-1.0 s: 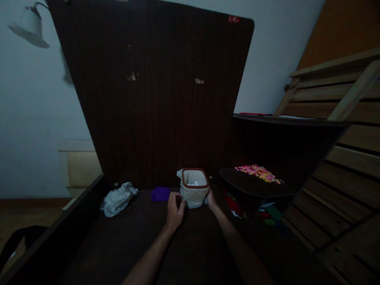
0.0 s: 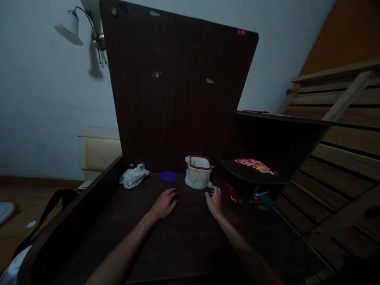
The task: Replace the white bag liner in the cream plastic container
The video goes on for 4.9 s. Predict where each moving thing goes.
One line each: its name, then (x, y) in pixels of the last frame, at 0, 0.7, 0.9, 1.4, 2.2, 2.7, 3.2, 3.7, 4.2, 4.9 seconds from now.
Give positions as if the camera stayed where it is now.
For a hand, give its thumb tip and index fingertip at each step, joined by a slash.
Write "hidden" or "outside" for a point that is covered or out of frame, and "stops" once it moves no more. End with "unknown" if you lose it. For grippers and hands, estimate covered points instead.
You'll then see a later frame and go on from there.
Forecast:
left hand: (175, 201)/(179, 196) (162, 207)/(165, 195) (165, 206)/(168, 194) (162, 214)/(167, 197) stops
right hand: (206, 193)/(206, 188) (177, 209)/(175, 197) (176, 209)/(174, 196) (177, 212)/(175, 198) (177, 213)/(175, 201) unknown

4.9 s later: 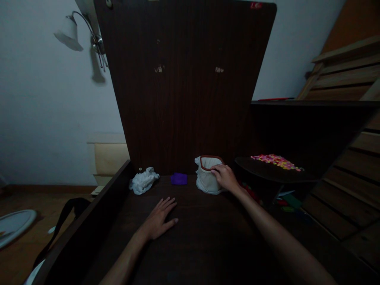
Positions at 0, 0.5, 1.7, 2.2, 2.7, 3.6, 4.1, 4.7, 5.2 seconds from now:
cream plastic container: (210, 176) (200, 192) (184, 211) stops
white plastic bag liner: (208, 174) (199, 189) (183, 206) (185, 204) (184, 206) (182, 205) (182, 205) (184, 204) (183, 198)
brown plastic rim ring: (213, 164) (202, 177) (187, 182) (204, 160) (228, 202) (227, 209) stops
left hand: (178, 221)/(178, 204) (179, 212)/(173, 190) (189, 224)/(181, 194) (187, 228)/(178, 194) (186, 230)/(178, 196) (169, 243)/(162, 200) (166, 224)/(163, 216) (161, 221)/(150, 204) (157, 214)/(154, 203)
right hand: (212, 170)/(209, 172) (201, 187)/(198, 190) (186, 188)/(183, 192) (205, 173)/(202, 176) (233, 210)/(231, 214) (214, 242)/(204, 233) (203, 235)/(201, 211) (208, 237)/(205, 211) (216, 222)/(219, 199)

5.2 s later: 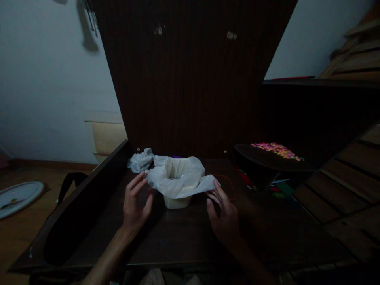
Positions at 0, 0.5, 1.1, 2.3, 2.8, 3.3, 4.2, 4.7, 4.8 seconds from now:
white plastic bag liner: (179, 177) (179, 174) (180, 173) (176, 162) (176, 151) (181, 150) (190, 146) (199, 149) (197, 148)
left hand: (152, 190)/(148, 180) (149, 182)/(148, 176) (149, 168)/(150, 167) unknown
right hand: (209, 201)/(213, 181) (211, 186)/(213, 181) (215, 166)/(214, 164) (197, 163)/(193, 163) (188, 149)/(191, 137) unknown

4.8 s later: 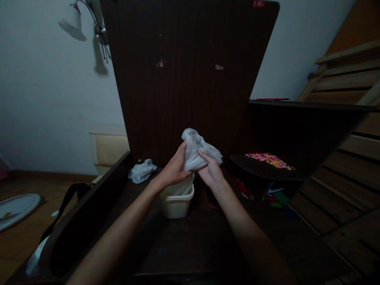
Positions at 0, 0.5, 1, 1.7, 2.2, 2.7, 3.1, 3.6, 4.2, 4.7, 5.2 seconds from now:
white plastic bag liner: (194, 159) (196, 162) (190, 170) (189, 170) (190, 171) (189, 171) (188, 168) (189, 167) (190, 172) (189, 171) (198, 186)
left hand: (191, 172)/(190, 140) (186, 169)/(189, 170) (190, 174)/(195, 163) (187, 175)/(185, 182) (185, 177)/(183, 184) (185, 178)/(183, 184) (187, 174)/(189, 168) (189, 169)/(185, 178) (193, 175)/(191, 182) (189, 174)/(186, 181) (184, 166)/(178, 169)
right hand: (197, 151)/(197, 147) (220, 153)/(227, 145) (194, 175)/(179, 151) (205, 165)/(200, 166) (213, 167)/(206, 167) (211, 170)/(209, 169) (210, 167)/(204, 165) (207, 170)/(204, 169) (196, 174)/(188, 173) (195, 173)/(193, 177) (187, 165)/(187, 173)

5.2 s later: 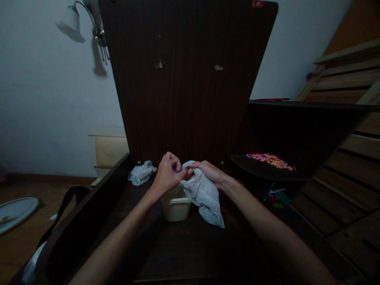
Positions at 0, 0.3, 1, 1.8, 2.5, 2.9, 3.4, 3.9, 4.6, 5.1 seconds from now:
white plastic bag liner: (199, 188) (196, 190) (192, 181) (180, 179) (180, 175) (182, 176) (182, 176) (180, 176) (185, 181) (186, 176)
left hand: (184, 168)/(178, 171) (199, 181)/(192, 179) (201, 188)/(201, 177) (166, 183)/(168, 181) (176, 164)/(172, 156) (182, 167)/(182, 170) (182, 166)/(175, 163) (178, 166)/(180, 162) (187, 176)/(192, 171) (191, 178)/(190, 176)
right hand: (188, 166)/(188, 175) (185, 162)/(181, 167) unknown

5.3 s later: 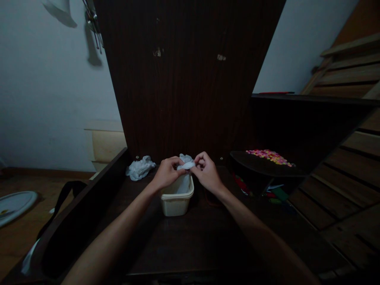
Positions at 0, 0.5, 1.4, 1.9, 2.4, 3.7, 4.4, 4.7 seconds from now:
left hand: (187, 171)/(186, 171) (184, 164)/(184, 164) (181, 169)/(179, 158) (178, 167)/(182, 162) (178, 167)/(182, 169) (178, 169)/(182, 163) (177, 169)/(182, 170) (178, 170)/(181, 172)
right hand: (191, 167)/(196, 164) (189, 167)/(194, 164) (190, 169)/(191, 162) (185, 172)/(189, 165) (185, 171)/(184, 161) (187, 171)/(186, 163) (187, 175)/(185, 167) (188, 169)/(187, 163)

